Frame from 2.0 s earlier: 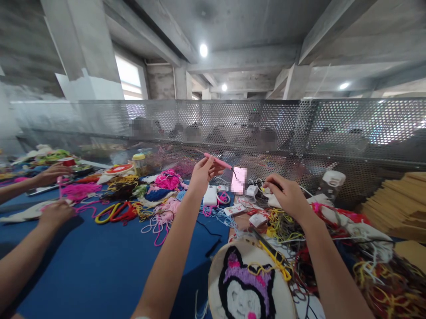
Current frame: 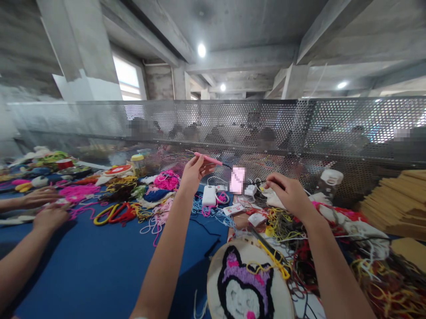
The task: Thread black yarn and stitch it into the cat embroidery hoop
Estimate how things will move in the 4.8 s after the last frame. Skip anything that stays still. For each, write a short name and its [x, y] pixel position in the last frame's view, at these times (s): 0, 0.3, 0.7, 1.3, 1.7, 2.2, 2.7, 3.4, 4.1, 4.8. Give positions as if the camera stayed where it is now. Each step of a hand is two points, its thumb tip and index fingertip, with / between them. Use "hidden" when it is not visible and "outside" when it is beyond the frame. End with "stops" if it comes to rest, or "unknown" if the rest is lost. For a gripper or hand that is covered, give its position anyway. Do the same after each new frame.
pink punch needle: [209, 159] [208, 159] [216, 162] [210, 159] [217, 163] [190, 161] [182, 223] stops
black yarn strand: [234, 174] [234, 174] [235, 179] [234, 177] [235, 180] [250, 182] [234, 178] [229, 234] [282, 259] [283, 256]
thin wire threader: hidden hidden hidden hidden hidden hidden [249, 183] [219, 235] [249, 280] [247, 277]
left hand: [206, 155]/[209, 158] [204, 154]/[207, 157] [212, 156]/[215, 161] [208, 156]/[210, 159] [213, 157]/[215, 161] [193, 160]/[195, 165] [212, 184]/[217, 174] [215, 218]/[215, 221] [256, 259]/[257, 267] [258, 259]/[261, 266]
right hand: [270, 184]/[267, 187] [270, 184]/[267, 187] [265, 185]/[263, 189] [267, 185]/[265, 188] [266, 185]/[264, 189] [274, 184]/[272, 187] [256, 187]/[257, 189] [248, 246]/[250, 251] [308, 255]/[309, 260] [319, 250]/[315, 248]

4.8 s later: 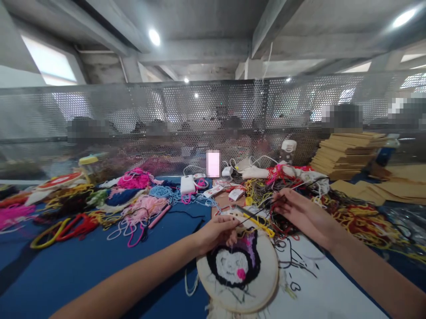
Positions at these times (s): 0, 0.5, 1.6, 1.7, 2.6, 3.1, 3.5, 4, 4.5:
black yarn strand: [258, 211] [267, 200] [250, 231] stops
thin wire threader: [231, 241] [224, 233] hidden hidden hidden hidden hidden hidden hidden
left hand: [238, 221]/[242, 228] [239, 208]/[242, 216] [250, 236]/[254, 237] [250, 236]/[253, 238] [252, 233]/[255, 238] [250, 228]/[251, 236] [246, 224]/[248, 239] [247, 223]/[248, 236] [250, 229]/[248, 238]
right hand: [283, 194]/[281, 195] [299, 191]/[302, 197] [251, 231]/[243, 231] [252, 232]/[243, 230] [252, 231]/[249, 229] [252, 231]/[249, 228] [253, 230]/[248, 223] [254, 230]/[252, 232] [254, 231]/[252, 233]

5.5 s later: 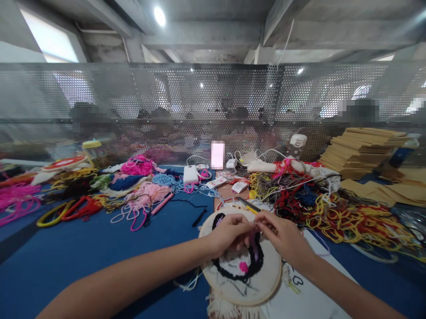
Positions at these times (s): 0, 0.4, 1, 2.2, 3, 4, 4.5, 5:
black yarn strand: [256, 225] [257, 223] [256, 224] [258, 223] [257, 206] [256, 208] [262, 213] [264, 215]
thin wire threader: hidden hidden hidden hidden [217, 245] [190, 251] [187, 258] hidden
left hand: [257, 223]/[249, 232] [254, 221]/[252, 231] [253, 220]/[250, 228] [251, 225]/[253, 232] [244, 207]/[245, 214] [236, 194]/[235, 201] [244, 213]/[242, 219] [239, 219]/[236, 224]
right hand: [260, 222]/[255, 225] [261, 221]/[257, 224] [260, 221]/[257, 224] [259, 217]/[264, 215] [266, 218]/[272, 218] [273, 214]/[283, 218] [281, 207]/[296, 210] [279, 206]/[295, 209]

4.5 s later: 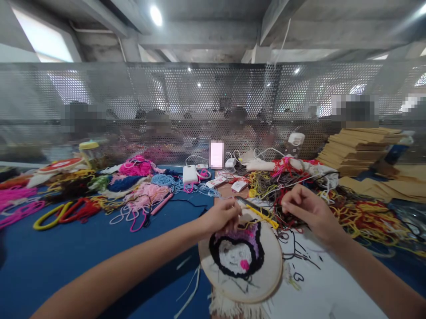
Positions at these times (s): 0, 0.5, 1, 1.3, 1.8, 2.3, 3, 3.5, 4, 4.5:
black yarn strand: [263, 211] [264, 213] [266, 218] [255, 212] [257, 209] [253, 209] [258, 203] [258, 211] [258, 214] [250, 215]
left hand: [245, 212]/[242, 217] [240, 217]/[237, 222] [246, 226]/[245, 234] [237, 198]/[237, 204] [236, 201]/[236, 208] [236, 202]/[235, 209] [239, 193]/[238, 200] [248, 205]/[250, 210] [247, 209]/[245, 215] [247, 202]/[250, 206]
right hand: [282, 204]/[296, 207] [279, 203]/[295, 206] [273, 205]/[289, 208] [267, 225]/[282, 222] [272, 218]/[288, 216] [267, 221]/[282, 219] [271, 208]/[270, 202] [258, 229]/[248, 212] [260, 225]/[249, 207] [251, 236]/[247, 237]

